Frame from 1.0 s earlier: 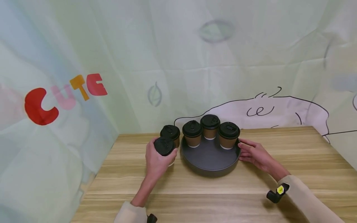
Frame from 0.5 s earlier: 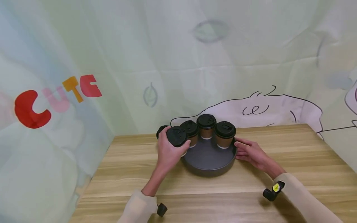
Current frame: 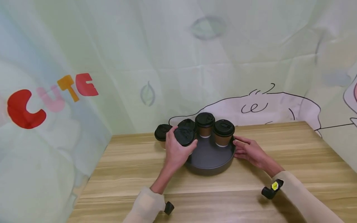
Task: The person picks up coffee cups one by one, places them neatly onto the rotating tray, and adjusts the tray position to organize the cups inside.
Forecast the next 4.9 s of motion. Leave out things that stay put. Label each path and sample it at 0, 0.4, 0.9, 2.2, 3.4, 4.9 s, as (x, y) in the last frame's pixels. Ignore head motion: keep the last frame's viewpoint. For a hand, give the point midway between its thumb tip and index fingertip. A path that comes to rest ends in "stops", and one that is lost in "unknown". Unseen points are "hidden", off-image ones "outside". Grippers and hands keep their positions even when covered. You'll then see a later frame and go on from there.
brown paper coffee cup with black lid: (185, 140) (188, 143) (189, 146) (188, 148) (183, 143) (183, 143)
left hand: (180, 133) (183, 137) (184, 140) (181, 138) (170, 148) (171, 148)

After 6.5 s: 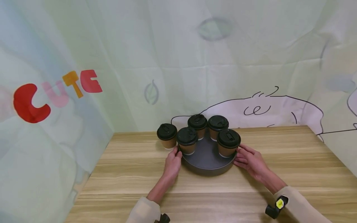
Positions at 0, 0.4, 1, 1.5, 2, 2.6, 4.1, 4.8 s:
brown paper coffee cup with black lid: (167, 136) (167, 136) (167, 136) (169, 135) (164, 139) (165, 132) (210, 154) (210, 154)
left hand: (174, 147) (167, 149) (155, 129) (163, 129) (160, 133) (162, 127) (206, 148) (206, 149)

